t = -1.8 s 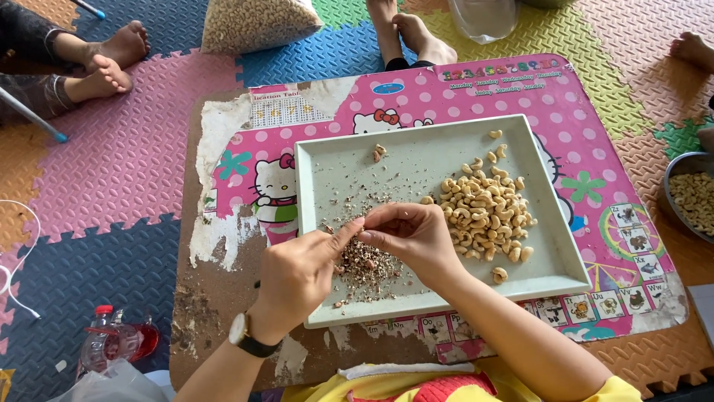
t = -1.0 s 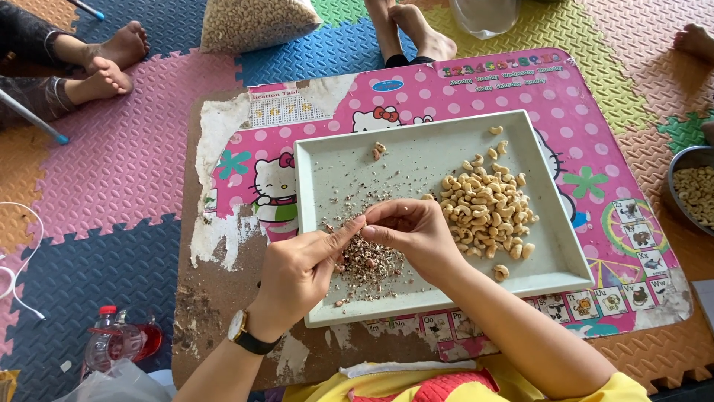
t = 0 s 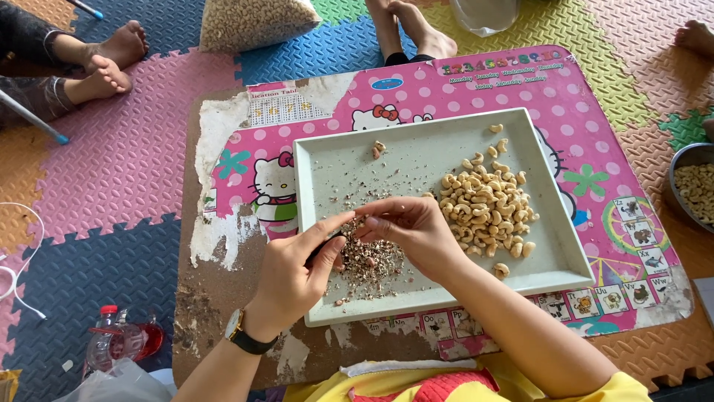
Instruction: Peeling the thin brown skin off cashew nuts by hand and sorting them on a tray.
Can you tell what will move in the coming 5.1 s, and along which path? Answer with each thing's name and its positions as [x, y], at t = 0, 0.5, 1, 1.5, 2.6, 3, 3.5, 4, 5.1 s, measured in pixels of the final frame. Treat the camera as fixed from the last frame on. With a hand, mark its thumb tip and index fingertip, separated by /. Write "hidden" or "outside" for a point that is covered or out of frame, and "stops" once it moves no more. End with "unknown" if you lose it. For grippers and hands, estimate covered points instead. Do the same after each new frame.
cashew nut: [363, 221] [365, 220] [365, 219] [368, 211] [371, 210] [371, 206] [372, 205] [371, 212] [360, 222]
small black-handled peeling knife: [325, 243] [328, 251] [329, 248] hidden [326, 264] [324, 264] [329, 266] [331, 272] [322, 248]
left hand: [339, 240]/[354, 217] [343, 243]/[362, 220] [339, 242]/[359, 222] [332, 243]/[351, 218] [358, 268]/[330, 284] [359, 270]/[331, 280] [354, 275]/[372, 256] [355, 286]/[386, 273] [343, 240]/[358, 209]
right hand: [367, 223]/[359, 213] [368, 221]/[367, 212] [366, 219]/[367, 211] [379, 211]/[373, 204] [381, 213]/[367, 204] [382, 211]/[369, 201] [380, 213]/[369, 200] [378, 217]/[367, 205] [368, 225]/[360, 216]

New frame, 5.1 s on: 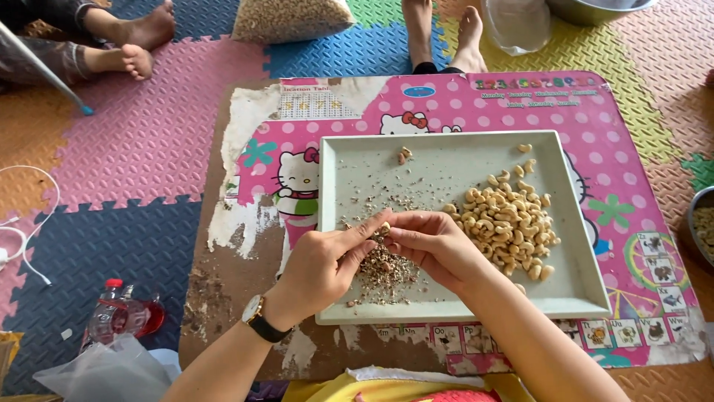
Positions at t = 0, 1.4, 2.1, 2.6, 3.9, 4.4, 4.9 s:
cashew nut: [406, 152] [406, 152] [406, 152] [406, 152] [391, 233] stops
small black-handled peeling knife: [348, 250] [354, 251] [345, 250] [350, 241] [356, 254] [364, 254] [363, 253]
left hand: [370, 244]/[389, 215] [369, 247]/[394, 223] [365, 242]/[386, 227] [362, 243]/[377, 214] [372, 253]/[390, 232] [359, 253]/[394, 221] [357, 249]/[394, 223]
right hand: [393, 231]/[385, 221] [397, 232]/[387, 227] [396, 234]/[385, 229] [490, 210]/[486, 201] [399, 231]/[384, 226] [402, 232]/[390, 224] [402, 234]/[396, 229]

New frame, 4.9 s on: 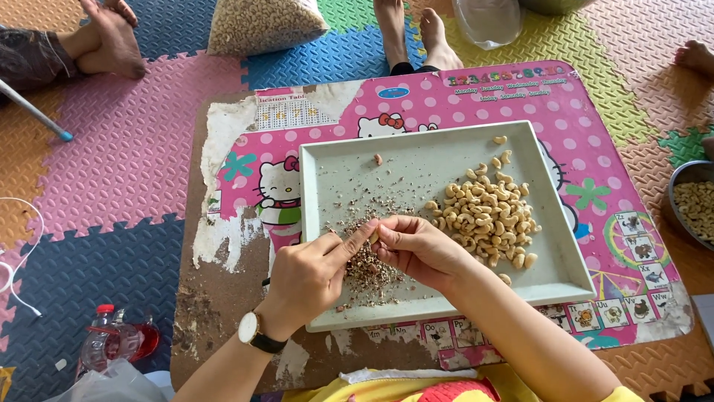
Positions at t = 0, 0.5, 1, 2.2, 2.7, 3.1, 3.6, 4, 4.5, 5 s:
left hand: [339, 253]/[370, 224] [341, 255]/[372, 226] [352, 256]/[371, 225] [350, 250]/[373, 233] [355, 253]/[373, 227] [348, 250]/[369, 234] [353, 251]/[372, 230] [351, 246]/[368, 224] [352, 252]/[371, 227] [352, 254]/[369, 239]

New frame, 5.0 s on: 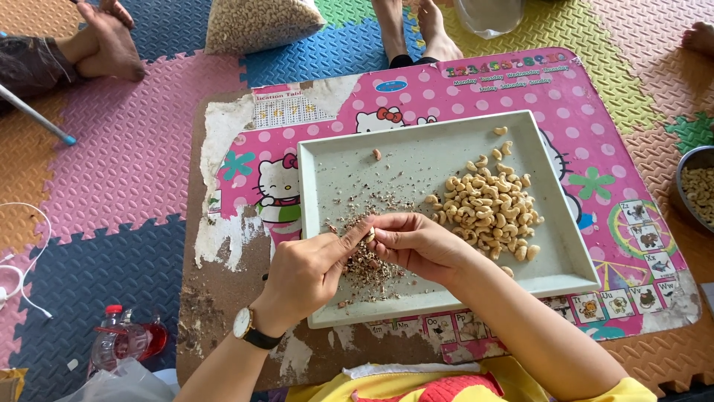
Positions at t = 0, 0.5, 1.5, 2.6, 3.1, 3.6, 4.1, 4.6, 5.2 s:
left hand: [349, 249]/[366, 233] [345, 242]/[368, 228] [345, 241]/[367, 217] [340, 245]/[365, 225] [343, 243]/[361, 214] stops
right hand: [379, 233]/[369, 223] [379, 234]/[369, 223] [378, 229]/[364, 219] [378, 236]/[369, 225] [379, 234]/[369, 221] [378, 230]/[372, 209] [378, 231]/[376, 213] [375, 234]/[376, 217] [376, 237]/[367, 219]

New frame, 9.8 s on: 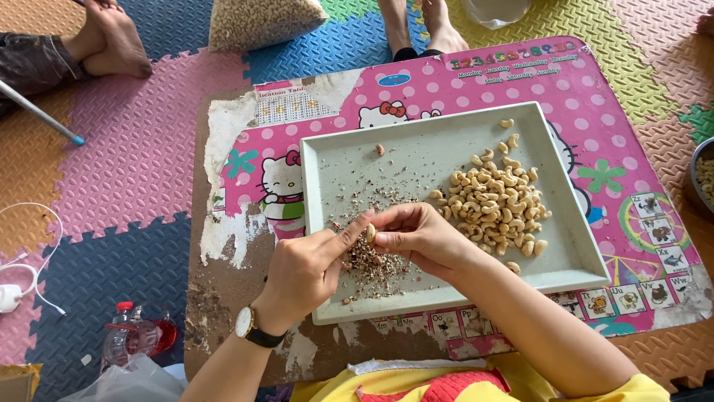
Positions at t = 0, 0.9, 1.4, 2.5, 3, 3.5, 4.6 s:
left hand: [342, 245]/[366, 221] [351, 247]/[368, 221] [350, 248]/[368, 224] [357, 248]/[377, 216] [352, 248]/[372, 223] stops

